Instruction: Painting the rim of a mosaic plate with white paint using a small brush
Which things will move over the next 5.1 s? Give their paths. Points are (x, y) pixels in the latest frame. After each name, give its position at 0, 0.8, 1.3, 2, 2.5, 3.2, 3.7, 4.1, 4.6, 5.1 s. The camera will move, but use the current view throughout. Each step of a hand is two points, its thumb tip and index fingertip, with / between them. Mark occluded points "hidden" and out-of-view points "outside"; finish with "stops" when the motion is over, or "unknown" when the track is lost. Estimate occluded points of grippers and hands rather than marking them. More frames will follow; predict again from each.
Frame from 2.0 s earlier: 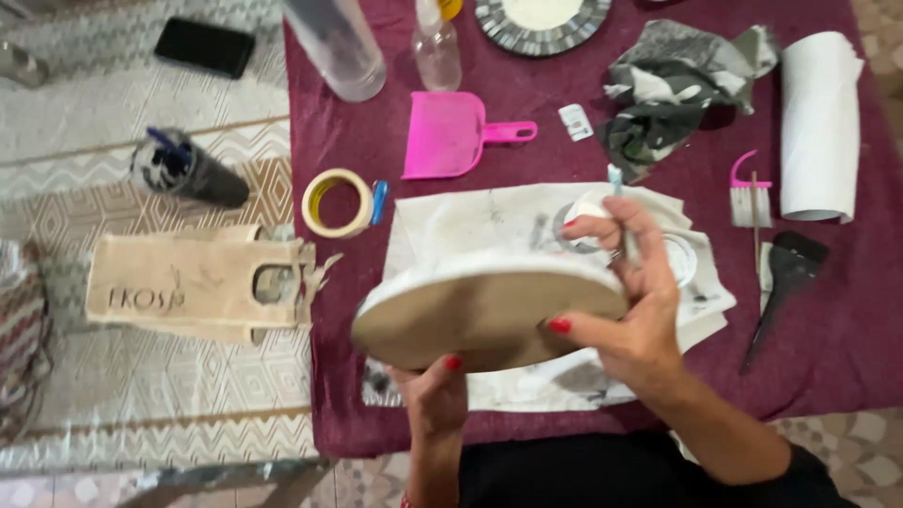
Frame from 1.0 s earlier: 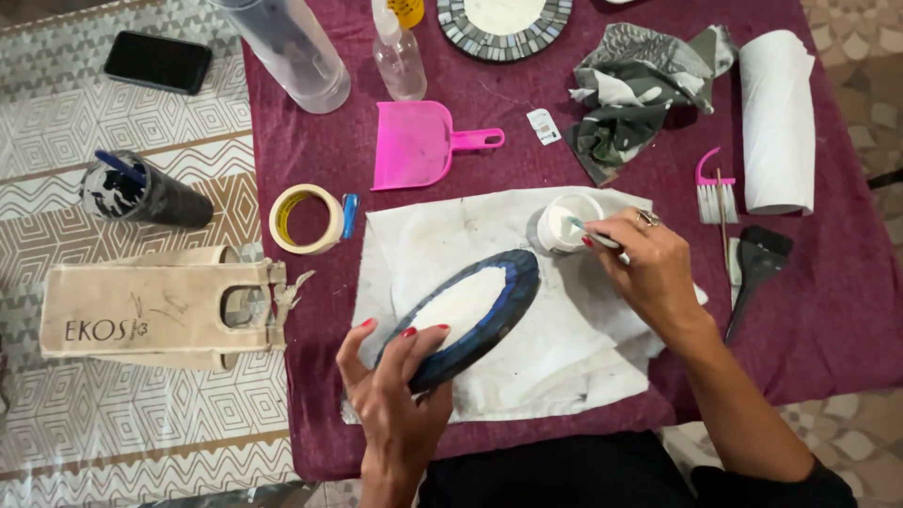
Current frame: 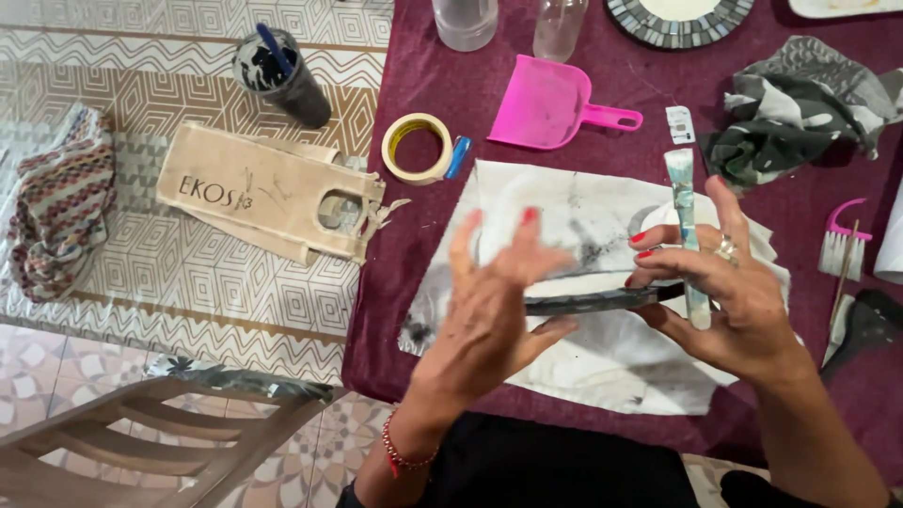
blue mosaic plate: (586, 296) (581, 288) (570, 273) (599, 277) (592, 279) stops
small teal paintbrush: (689, 240) (694, 258) (813, 328) (814, 334) (776, 346) (787, 346) (794, 330) (759, 349) (747, 376) (767, 343)
left hand: (576, 320)/(547, 238) (535, 304)/(567, 278) (527, 295)/(509, 285) (555, 331)/(532, 316) (555, 343)/(529, 321) (555, 348)/(529, 318) (556, 351)/(522, 330) stops
right hand: (632, 299)/(644, 263) (635, 331)/(637, 285) (776, 382)/(809, 311) (830, 342)/(796, 332) (793, 349)/(755, 338) (799, 343)/(763, 336) (804, 330)/(774, 322) (761, 346)/(740, 329) (752, 380)/(732, 363) (772, 342)/(748, 326)

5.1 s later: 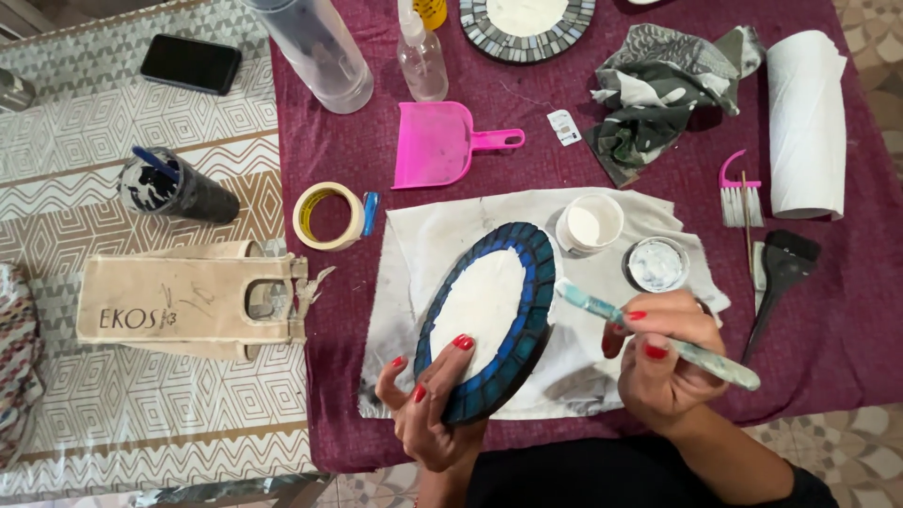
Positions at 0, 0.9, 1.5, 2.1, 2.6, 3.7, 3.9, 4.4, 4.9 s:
small teal paintbrush: (657, 336) (688, 353) (671, 323) (666, 305) (666, 347) (658, 350) (662, 375) (663, 374) (646, 354)
left hand: (469, 401)/(428, 388) (463, 392)/(457, 367) (470, 399)/(419, 388) (466, 398)/(426, 382) (470, 397)/(433, 375) (445, 381)/(459, 354) (449, 397)/(451, 359) (462, 396)/(419, 398) (463, 389)/(430, 380)
right hand: (660, 335)/(640, 322) (694, 354)/(672, 345) (677, 319)/(651, 317) (679, 302)/(652, 301) (677, 344)/(652, 341) (656, 370)/(650, 351) (700, 399)/(662, 383) (672, 392)/(652, 386) (680, 382)/(655, 357)

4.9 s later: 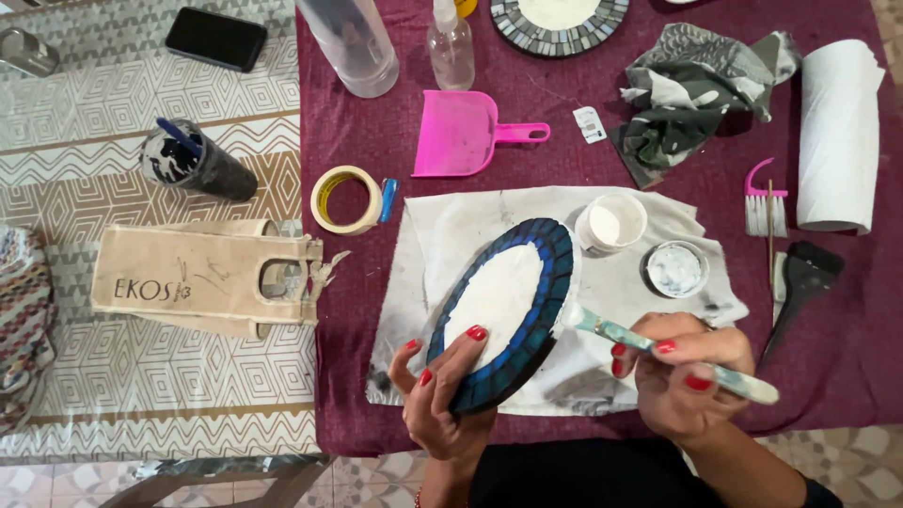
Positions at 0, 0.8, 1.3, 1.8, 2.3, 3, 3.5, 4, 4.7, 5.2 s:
small teal paintbrush: (669, 354) (687, 341) (692, 349) (669, 360) (697, 372) (631, 372) (677, 373) (664, 354) (676, 327) (691, 333)
left hand: (479, 380)/(448, 368) (473, 382)/(447, 372) (474, 383)/(452, 361) (491, 389)/(441, 377) (462, 368)/(481, 346) (458, 370)/(439, 359) (459, 367)/(476, 345) (478, 383)/(447, 363) (482, 391)/(437, 374) (482, 388)/(442, 370)
right hand: (704, 384)/(677, 358) (717, 353)/(690, 343) (728, 366)/(698, 351) (696, 396)/(672, 363) (717, 385)/(680, 366) (635, 391)/(631, 373) (682, 383)/(669, 367) (671, 362)/(658, 351) (679, 329)/(668, 327) (685, 328)/(678, 332)

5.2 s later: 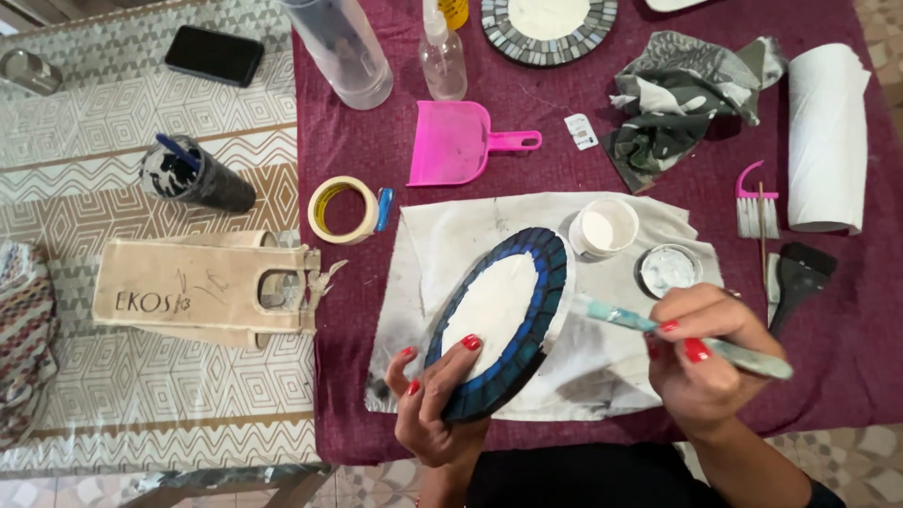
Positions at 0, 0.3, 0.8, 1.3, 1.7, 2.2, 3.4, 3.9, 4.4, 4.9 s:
small teal paintbrush: (680, 336) (672, 355) (675, 374) (620, 241) (660, 240) (684, 259) (645, 391) (665, 392) (663, 374) (663, 374)
left hand: (475, 394)/(435, 377) (478, 397)/(431, 376) (453, 368)/(478, 352) (451, 366)/(440, 363) (448, 367)/(459, 358) (457, 361)/(432, 368) (469, 380)/(448, 382) (471, 382)/(464, 371) (469, 386)/(448, 382) (477, 391)/(452, 380)
right hand: (674, 330)/(666, 335) (668, 354)/(657, 354) (675, 379)/(662, 373) (618, 248)/(614, 233) (654, 240)/(658, 227) (688, 258)/(688, 252) (651, 400)/(639, 389) (674, 408)/(659, 387) (671, 382)/(664, 371) (663, 377)/(655, 367)

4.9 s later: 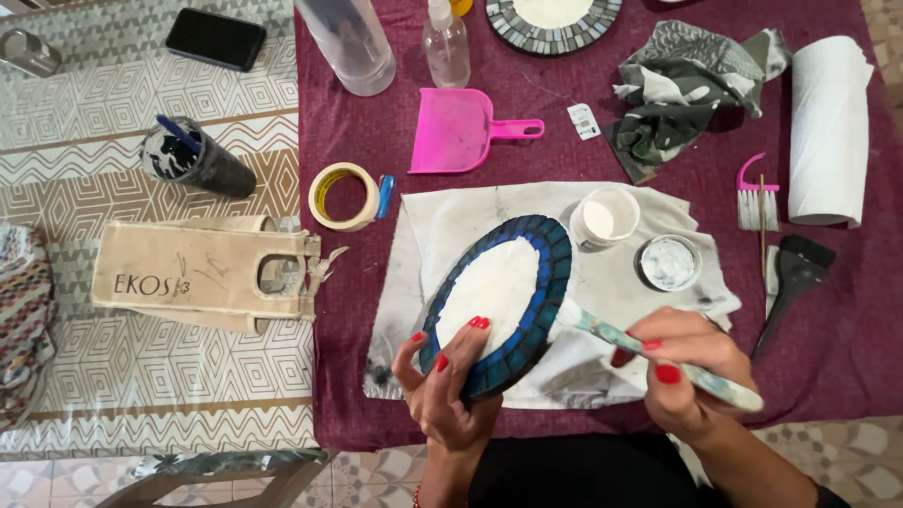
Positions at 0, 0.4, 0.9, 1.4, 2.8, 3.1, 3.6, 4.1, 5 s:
small teal paintbrush: (663, 358) (666, 353) (680, 358) (654, 351) (622, 359) (612, 404) (627, 415) (650, 405) (626, 395)
right hand: (663, 361)/(655, 352) (673, 359)/(664, 348) (689, 365)/(680, 353) (669, 357)/(659, 349) (615, 365)/(609, 344) (604, 410)/(599, 389) (616, 414)/(612, 392) (622, 404)/(625, 386) (615, 407)/(616, 381)

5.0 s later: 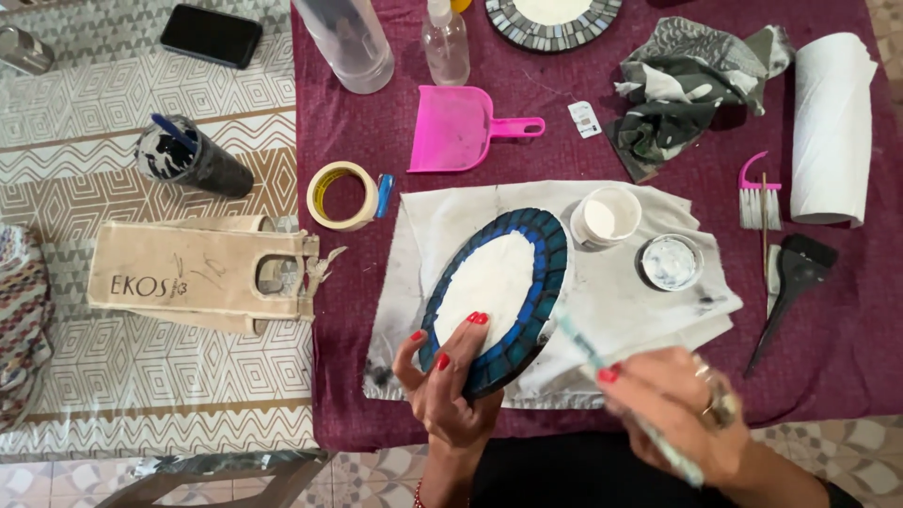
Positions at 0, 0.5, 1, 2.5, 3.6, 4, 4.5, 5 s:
small teal paintbrush: (628, 397) (630, 234) (691, 218) (650, 385) (664, 378) (690, 336) (667, 383) (687, 347)
left hand: (482, 362)/(453, 363) (461, 342)/(444, 343) (465, 340)/(439, 345) (488, 349)/(472, 344) (488, 354)/(465, 357) (488, 357)/(462, 361) stops
right hand: (617, 408)/(618, 382) (633, 243)/(616, 222) (711, 213)/(690, 213) (649, 410)/(637, 384) (686, 403)/(664, 378) (702, 354)/(683, 335) (662, 419)/(660, 388) (693, 384)/(675, 345)

